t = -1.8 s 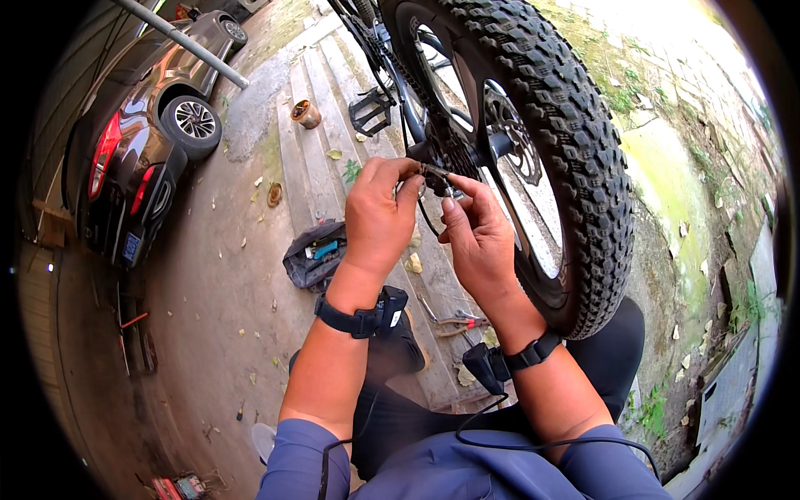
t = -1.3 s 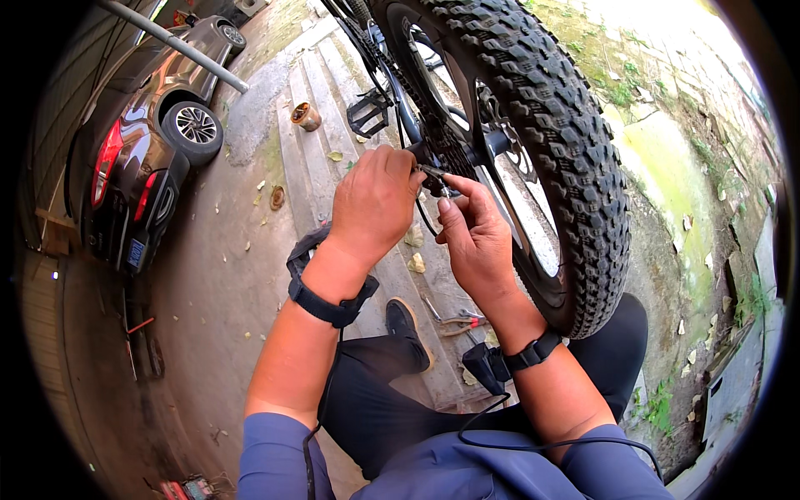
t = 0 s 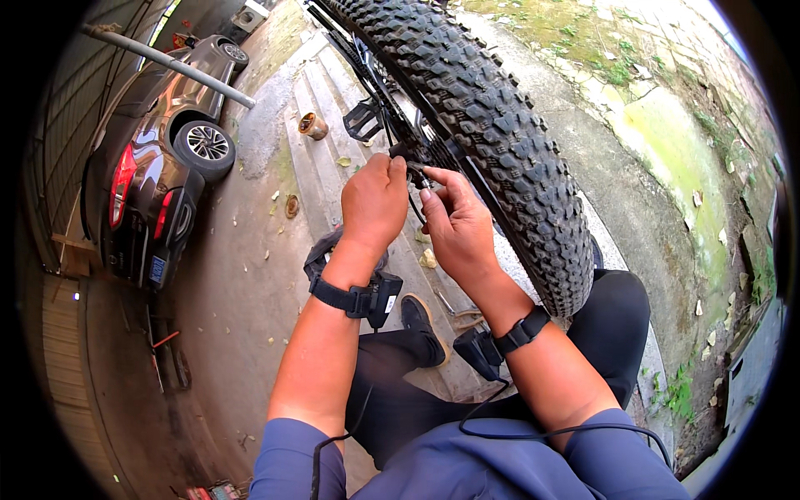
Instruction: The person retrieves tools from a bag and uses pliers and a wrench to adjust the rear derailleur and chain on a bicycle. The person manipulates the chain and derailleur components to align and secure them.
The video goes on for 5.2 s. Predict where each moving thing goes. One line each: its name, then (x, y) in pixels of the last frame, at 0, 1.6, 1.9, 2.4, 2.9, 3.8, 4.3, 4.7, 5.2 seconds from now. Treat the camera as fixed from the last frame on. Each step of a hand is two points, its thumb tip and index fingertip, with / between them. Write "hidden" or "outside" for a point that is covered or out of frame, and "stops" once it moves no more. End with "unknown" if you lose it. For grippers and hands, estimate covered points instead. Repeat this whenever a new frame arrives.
thin steel shift cable: (409, 171) (399, 170) (399, 169) (400, 170) (394, 179) (414, 198) (402, 169) (398, 148) (403, 149)
left hand: (397, 160)/(388, 179) (392, 175)/(386, 166) (392, 174)/(388, 165) (393, 176)/(393, 163) (379, 179)/(384, 174) (405, 206)/(406, 210) (387, 168)/(394, 183) (388, 143)/(387, 157) (394, 140)/(384, 154)
right hand: (425, 195)/(425, 174) (417, 202)/(418, 180) (419, 201)/(420, 180) (423, 198)/(424, 179) (429, 197)/(430, 173) (447, 201)/(453, 171) (453, 202)/(453, 173) (453, 201)/(452, 172) (446, 186)/(450, 171)

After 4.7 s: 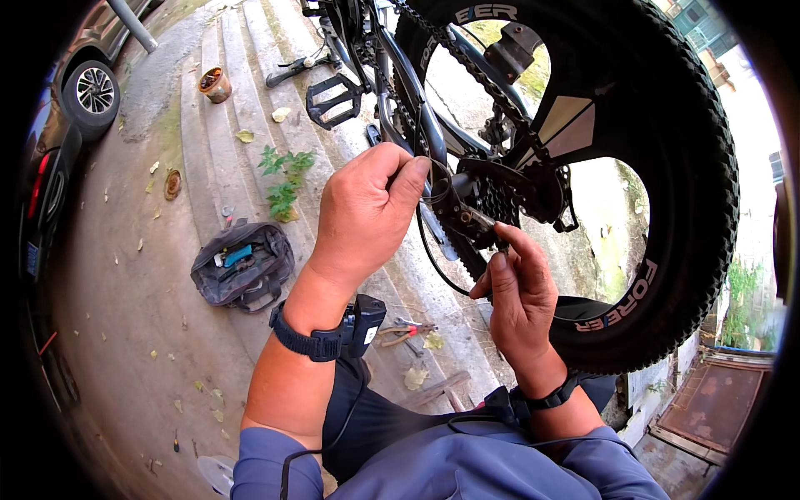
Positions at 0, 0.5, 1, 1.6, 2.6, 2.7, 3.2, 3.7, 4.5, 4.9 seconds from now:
thin steel shift cable: (436, 175) (458, 185) (460, 252) (459, 238) (461, 248) stops
left hand: (425, 164)/(408, 180) (443, 166)/(423, 183) (448, 291)/(440, 277) (444, 225)/(460, 208) (454, 225)/(452, 209) (455, 224)/(452, 209) (448, 226)/(455, 211) (447, 224)/(453, 213) (451, 226)/(449, 213) (441, 227)/(455, 213)
right hand: (494, 261)/(497, 224) (485, 240)/(489, 220) (486, 250)/(488, 230) (478, 250)/(475, 234) (479, 249)/(471, 238) stops

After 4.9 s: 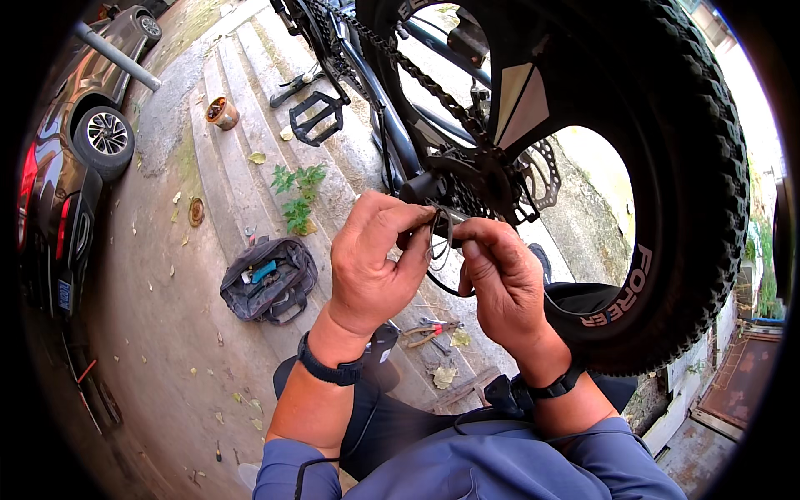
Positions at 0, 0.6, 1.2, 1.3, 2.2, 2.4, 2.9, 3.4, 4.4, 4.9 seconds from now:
thin steel shift cable: (439, 245) (441, 245) (435, 262) (431, 255) (438, 256) (438, 254) (414, 240) (415, 237) (412, 237) (408, 248)
left hand: (421, 227)/(426, 213) (419, 230)/(420, 211) (439, 272)/(429, 251) (441, 263)/(421, 242) (423, 252)/(420, 218) (426, 245)/(421, 213) (432, 228)/(417, 219) (426, 227)/(425, 211) (427, 228)/(426, 206) (428, 241)/(416, 219)

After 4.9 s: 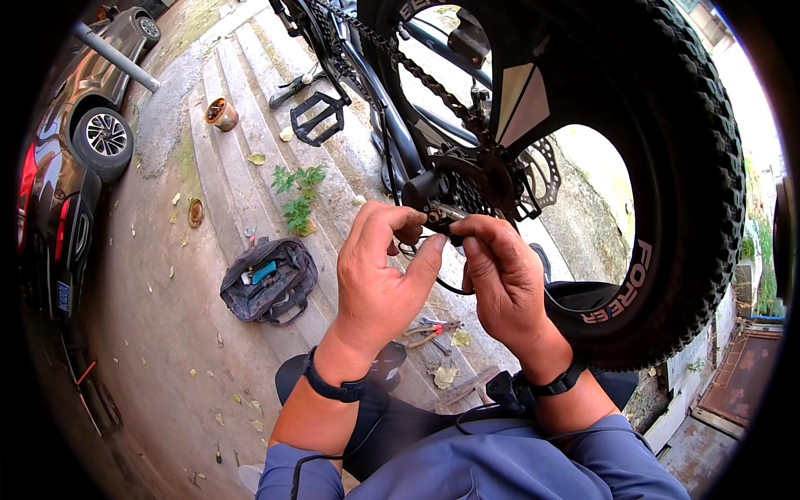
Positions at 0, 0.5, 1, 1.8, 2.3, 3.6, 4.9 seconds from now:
thin steel shift cable: (410, 246) (416, 234) (419, 234) (418, 236) (416, 238) (425, 248) (406, 218)
left hand: (430, 240)/(418, 218) (433, 225)/(425, 214) (431, 219)/(425, 209) (433, 220)/(427, 209) (429, 218)/(419, 216) (445, 255)/(422, 230) (421, 209)/(412, 206)

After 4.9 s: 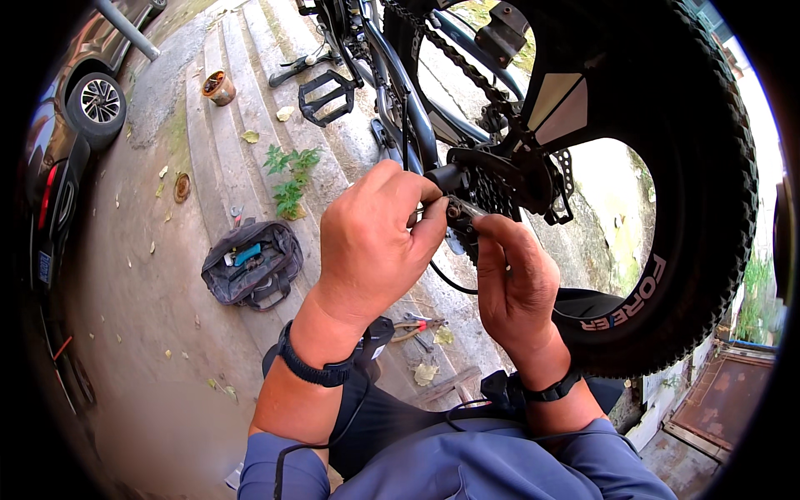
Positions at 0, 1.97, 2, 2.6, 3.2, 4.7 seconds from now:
thin steel shift cable: (420, 210) (442, 210) (442, 210) (443, 212) (444, 216) (440, 221)
left hand: (436, 202)/(428, 198) (436, 210)/(421, 217) (436, 211)/(422, 217) (433, 215)/(424, 217) (438, 220)/(435, 207) (447, 220)/(442, 206)
right hand: (480, 242)/(479, 225) (480, 243)/(477, 220) (480, 242)/(477, 218) (479, 239)/(476, 215) stops

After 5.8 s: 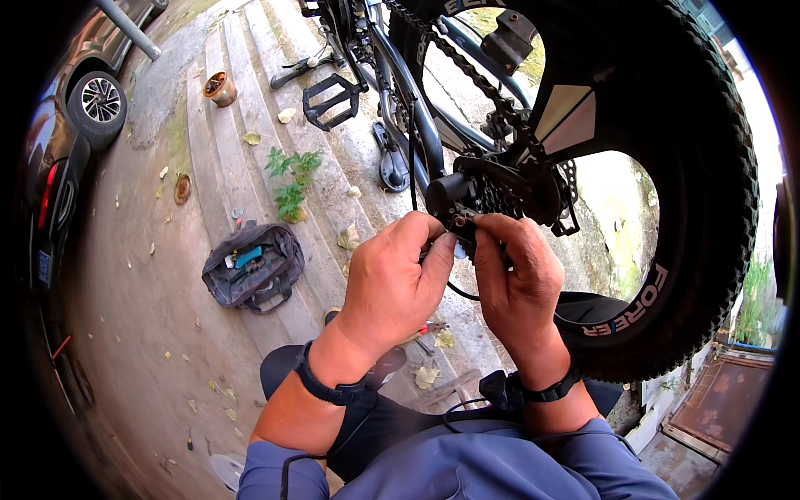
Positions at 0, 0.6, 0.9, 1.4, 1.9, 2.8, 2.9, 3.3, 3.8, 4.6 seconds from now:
thin steel shift cable: (452, 234) (457, 237) (452, 235) (451, 230) (450, 230) (449, 229) (451, 230) (452, 233) (469, 244) (474, 245)
left hand: (448, 240)/(439, 238) (453, 243)/(448, 238) (452, 242)/(447, 237) (453, 239)/(448, 235) (456, 240)/(448, 235) (455, 238)/(443, 235) (454, 239)/(443, 235) (452, 246)/(447, 240) (464, 248)/(454, 248) (466, 246)/(452, 255)
right hand: (478, 239)/(482, 223) (480, 236)/(486, 218) (467, 232)/(484, 216) (467, 224)/(479, 214) (467, 224)/(467, 209) (466, 222)/(470, 215) (465, 223)/(469, 216) (462, 226)/(462, 208) (485, 254)/(506, 226) (496, 269)/(483, 266)

